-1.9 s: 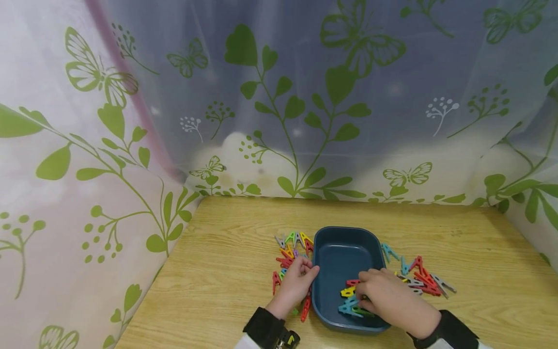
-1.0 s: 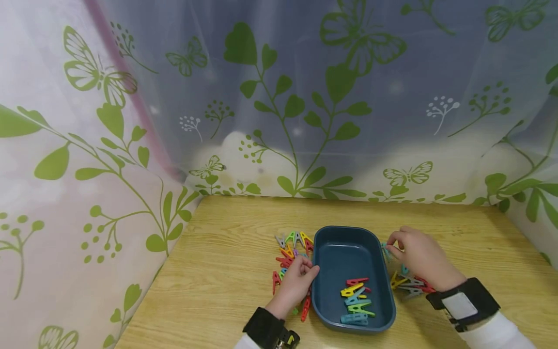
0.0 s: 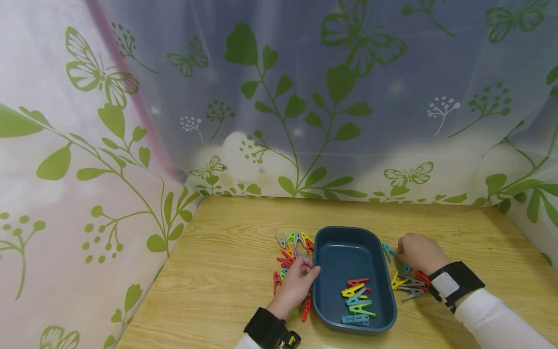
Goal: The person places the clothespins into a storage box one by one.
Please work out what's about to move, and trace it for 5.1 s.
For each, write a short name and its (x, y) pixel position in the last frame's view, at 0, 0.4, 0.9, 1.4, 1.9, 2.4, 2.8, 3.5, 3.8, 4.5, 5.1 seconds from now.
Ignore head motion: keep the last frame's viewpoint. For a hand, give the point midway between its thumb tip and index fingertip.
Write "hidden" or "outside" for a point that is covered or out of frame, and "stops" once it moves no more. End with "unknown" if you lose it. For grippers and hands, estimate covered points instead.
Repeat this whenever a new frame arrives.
light blue clothespin: (389, 252) (389, 251) (388, 231) (353, 278) (347, 306) (350, 312) stops
right hand: (392, 253) (396, 252) (392, 238) (362, 276) (356, 298) (357, 303) (357, 301) (388, 253) (404, 256) (406, 259) (407, 254)

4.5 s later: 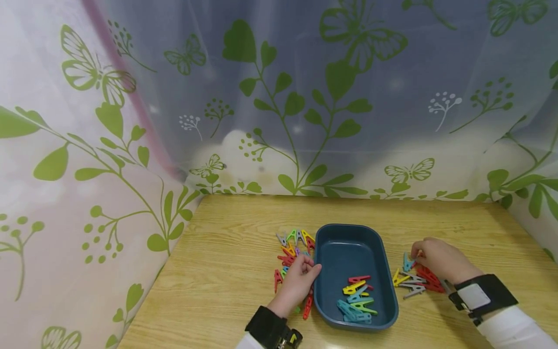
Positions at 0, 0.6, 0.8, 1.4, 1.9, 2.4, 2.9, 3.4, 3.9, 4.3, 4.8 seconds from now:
light blue clothespin: (407, 262) (405, 256) (404, 246) (362, 280) (344, 308) (339, 309) stops
gray clothespin: (417, 279) (417, 279) (417, 279) (417, 279) (417, 279) (417, 279) (417, 279) (417, 279) (417, 279) (408, 280) (399, 276)
right hand: (407, 256) (408, 251) (406, 245) (367, 276) (360, 296) (361, 301) (371, 278) (400, 261) (399, 267) (394, 267) (399, 263)

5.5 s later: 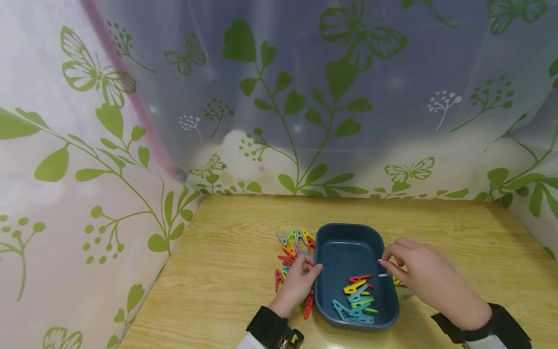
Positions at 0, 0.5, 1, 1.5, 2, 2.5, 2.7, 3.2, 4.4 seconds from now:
gray clothespin: (385, 269) (367, 302) (369, 308) (372, 314) (373, 319) stops
yellow clothespin: (397, 281) (397, 281) (397, 281) (397, 281) (397, 281) (397, 281) (397, 281) (400, 277) (382, 250)
right hand: (378, 261) (360, 290) (358, 299) (358, 301) (365, 275) (395, 261) (401, 265) (402, 271) (388, 256)

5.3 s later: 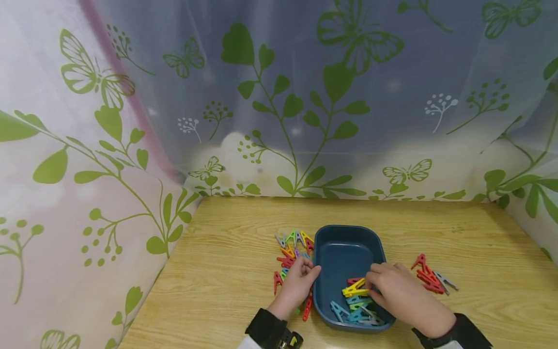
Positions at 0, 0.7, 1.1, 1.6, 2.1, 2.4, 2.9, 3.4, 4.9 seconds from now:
yellow clothespin: (355, 292) (347, 295) (340, 299) stops
red clothespin: (418, 262) (418, 262) (418, 262) (418, 262) (418, 261) (418, 261) (417, 260) (416, 261) (362, 286)
right hand: (363, 288) (362, 288) (385, 258) (415, 257) (418, 263) (418, 263) (416, 264) (417, 263) (366, 284)

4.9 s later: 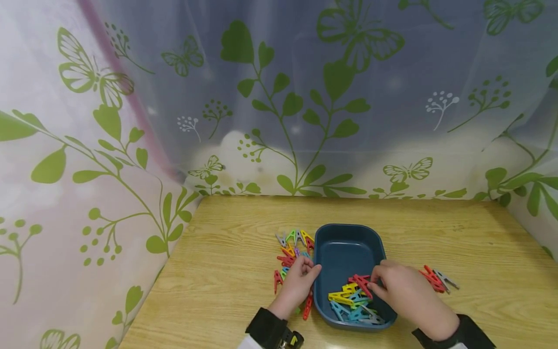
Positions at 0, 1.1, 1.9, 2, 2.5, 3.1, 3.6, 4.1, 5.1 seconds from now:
red clothespin: (363, 285) (365, 296) (370, 295) stops
red clothespin: (432, 274) (432, 274) (428, 274) (428, 273) (426, 273) (426, 272) (409, 266) (375, 283) (369, 309)
right hand: (366, 283) (363, 286) (406, 256) (411, 256) (420, 262) (420, 262) (403, 255) (374, 271) (358, 294)

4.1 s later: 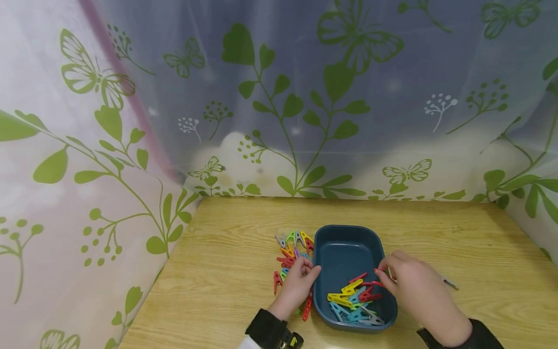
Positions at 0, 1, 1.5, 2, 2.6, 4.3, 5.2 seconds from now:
red clothespin: (374, 284) (369, 310) (368, 311) (371, 312) stops
gray clothespin: (450, 284) (450, 284) (450, 284) (450, 284) (450, 284) (439, 274) (373, 276)
right hand: (373, 271) (358, 294) (358, 296) (357, 296) (370, 284) (440, 270) (375, 272)

